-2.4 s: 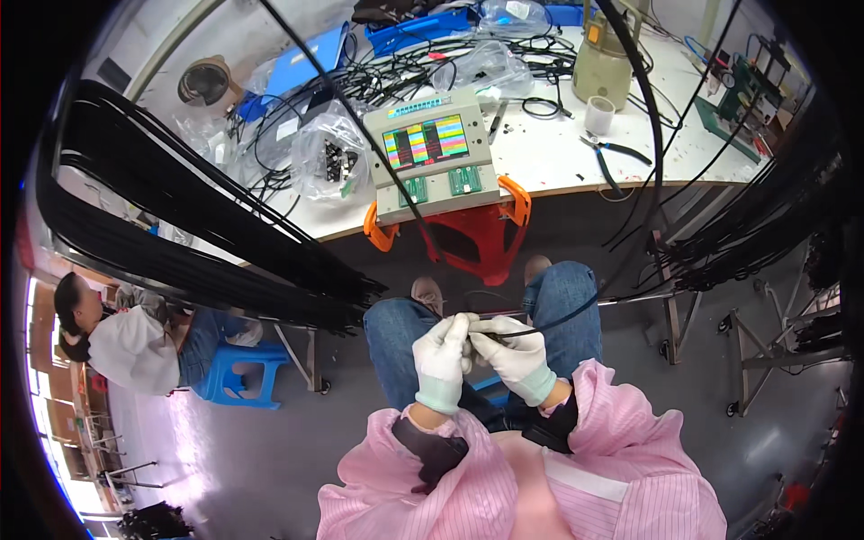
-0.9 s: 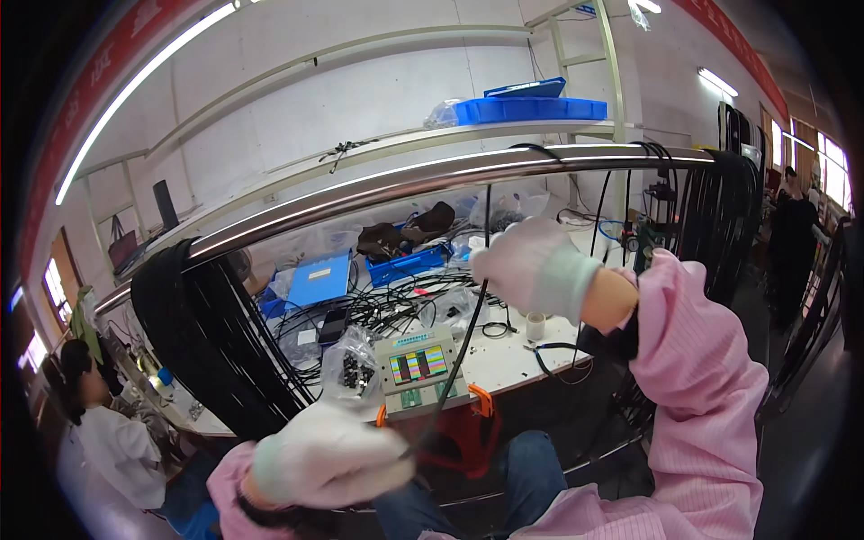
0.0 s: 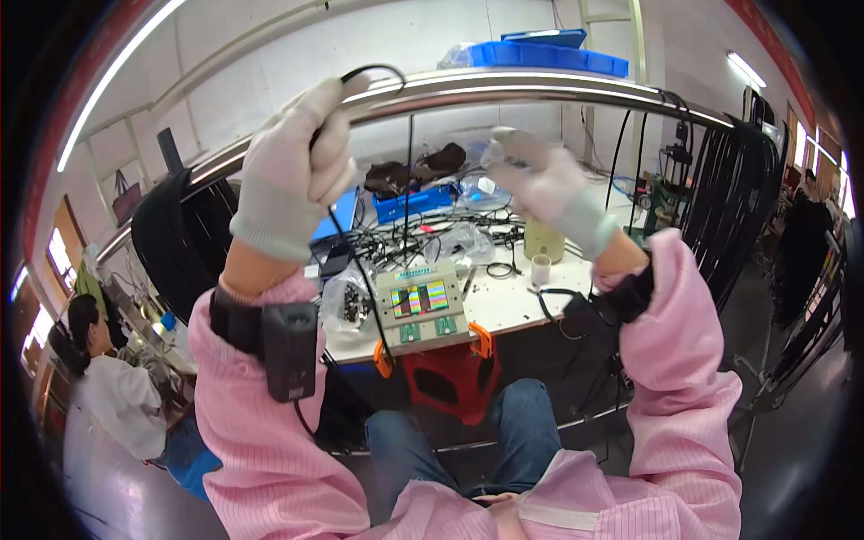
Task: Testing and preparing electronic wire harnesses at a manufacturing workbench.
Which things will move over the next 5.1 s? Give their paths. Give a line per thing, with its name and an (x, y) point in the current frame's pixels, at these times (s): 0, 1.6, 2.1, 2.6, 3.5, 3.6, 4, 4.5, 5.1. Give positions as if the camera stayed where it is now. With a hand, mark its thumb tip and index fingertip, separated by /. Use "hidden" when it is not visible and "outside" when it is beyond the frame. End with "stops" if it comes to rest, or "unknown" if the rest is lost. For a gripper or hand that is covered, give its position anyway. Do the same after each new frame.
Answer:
black cable: hidden hidden hidden (299, 451) (369, 449) (369, 450) (369, 456) (368, 453) (398, 385)
right hand: (493, 169)/(495, 143) (656, 332)/(678, 312) (588, 333)/(590, 305) (469, 416)/(453, 431) (459, 359)/(454, 375) (459, 361)/(453, 378) (458, 354)/(456, 374) (457, 351)/(454, 370) (488, 326)/(474, 339)

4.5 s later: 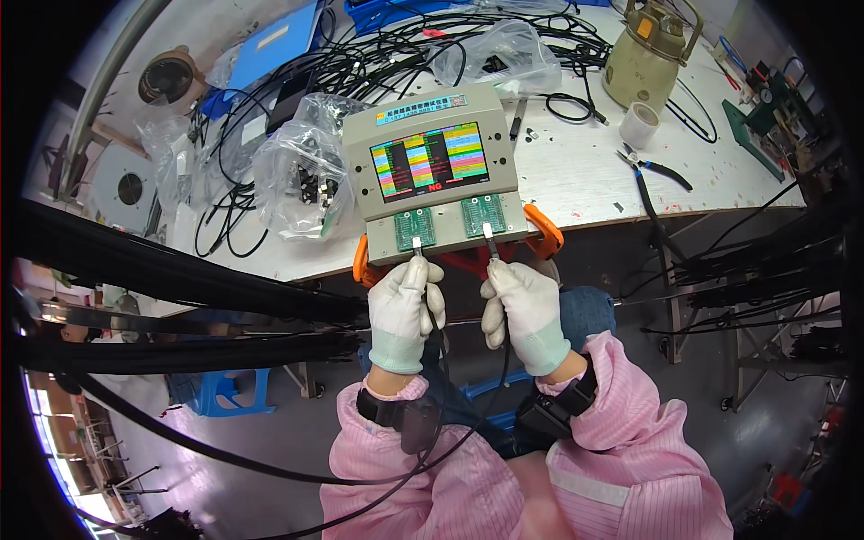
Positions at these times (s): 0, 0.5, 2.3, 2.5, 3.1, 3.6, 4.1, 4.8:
black cable: (365, 482) (396, 501) (566, 365) (617, 373) (617, 373) (617, 373) (618, 329) (621, 332)
black cable: hidden hidden hidden hidden (311, 446) outside (330, 406) (449, 492)
left hand: (415, 259)/(436, 276) (135, 476)/(93, 424) unknown
right hand: (496, 262)/(487, 291) (575, 254)/(538, 267) (591, 331)/(560, 308) (522, 379)/(494, 369) (477, 358)/(460, 374) (460, 409)/(465, 412) (521, 249)/(503, 245) (485, 275)/(469, 304)

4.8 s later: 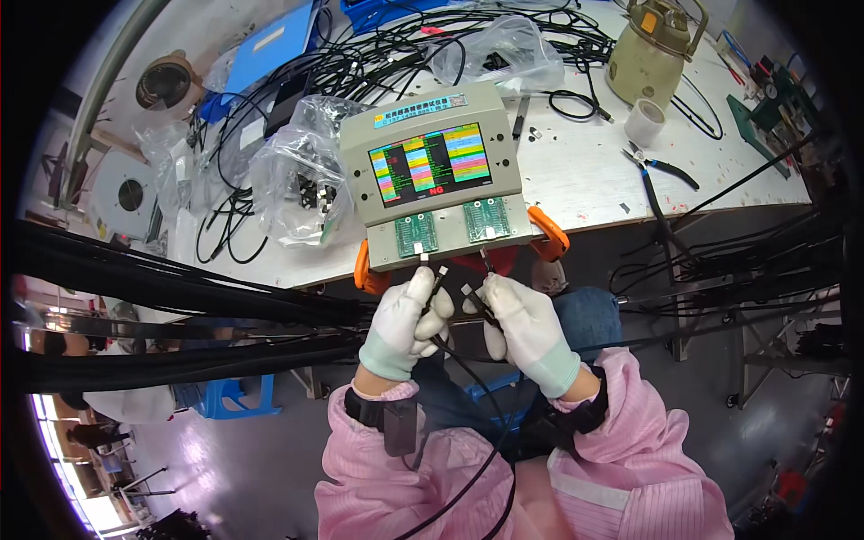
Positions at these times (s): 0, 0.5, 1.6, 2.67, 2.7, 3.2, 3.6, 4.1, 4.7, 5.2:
black cable: (628, 343) (635, 340) (641, 375) (527, 420) (528, 425) (519, 472) (518, 472) (521, 469) (507, 403) (560, 351)
black cable: (452, 502) (412, 473) (319, 534) stops
left hand: (421, 271)/(443, 314) (413, 259)/(447, 294) (459, 299)/(471, 302) (493, 424)/(484, 415) (493, 430)/(485, 422) (497, 470)/(486, 463) (501, 467)/(490, 461) (499, 457)/(491, 449) (394, 373)/(410, 375) (478, 340)/(489, 316)
right hand: (489, 282)/(473, 311) (503, 269)/(490, 302) (479, 329)/(486, 336) (533, 418)/(538, 410) (533, 426)/(538, 417) (533, 465)/(542, 454) (528, 471)/(540, 460) (527, 460)/(525, 450) (519, 400)/(514, 382) (647, 187)/(659, 170)

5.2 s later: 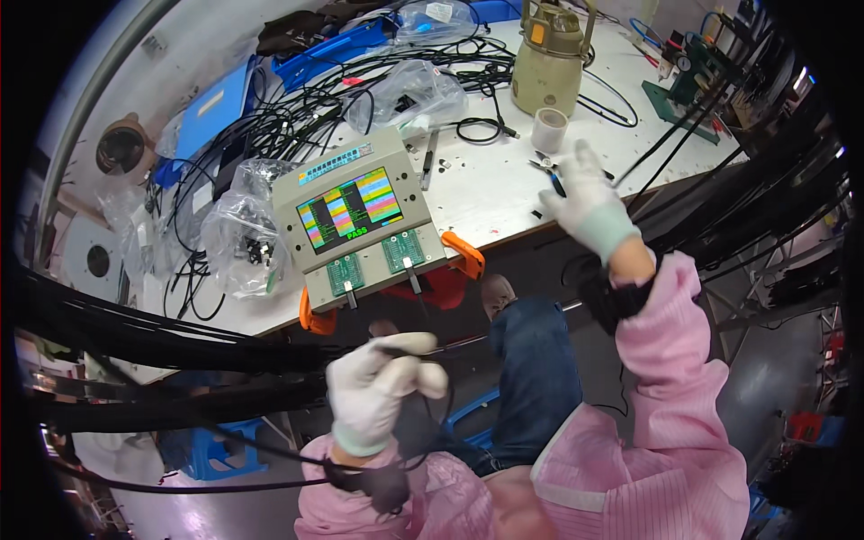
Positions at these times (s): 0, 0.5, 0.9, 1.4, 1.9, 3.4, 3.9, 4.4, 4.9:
black cable: (452, 346) (348, 284) (246, 306) (233, 290) (165, 200) (481, 389) hidden hidden (684, 154)
blue and black cutting pliers: (559, 175) (518, 183) (300, 308) (270, 314) (269, 296) (508, 184) stops
left hand: (402, 355)/(410, 333) (369, 292)/(379, 282) (251, 314)/(266, 309) (251, 317)/(260, 303) (252, 288)/(252, 276) (417, 381)/(434, 381) (308, 458)/(322, 437) unknown
right hand: (556, 189)/(566, 170) (516, 223)/(515, 199) (357, 334)/(317, 290) (316, 341)/(294, 308) (306, 323)/(288, 284) (487, 390)/(476, 387) unknown

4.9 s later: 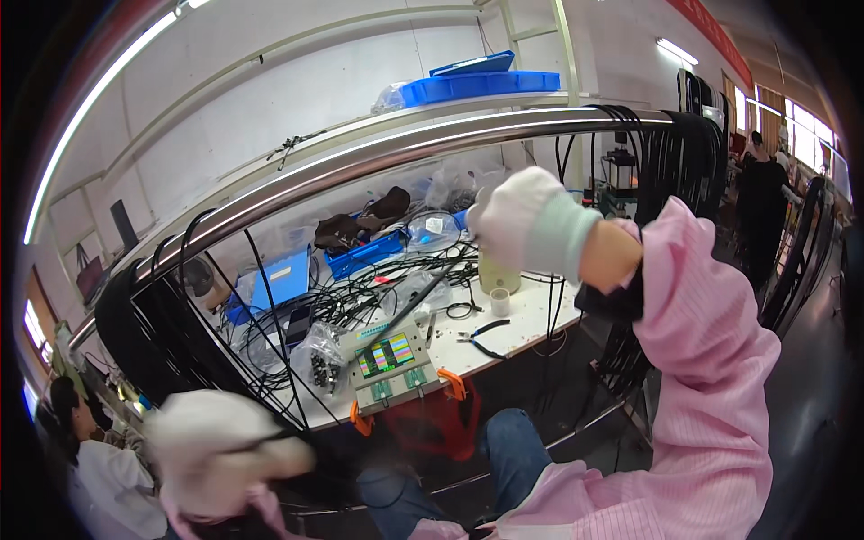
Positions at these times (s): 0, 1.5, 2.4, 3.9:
black cable: (419, 297) (454, 447) (504, 395) (346, 127)
black cable: hidden (413, 511) (366, 534) hidden
left hand: (264, 431)/(285, 414) (458, 508)/(465, 509) (359, 471)/(367, 469) (477, 440)/(477, 391)
right hand: (502, 246)/(500, 234) (463, 441)/(467, 440) (524, 380)/(526, 373) (414, 139)/(384, 130)

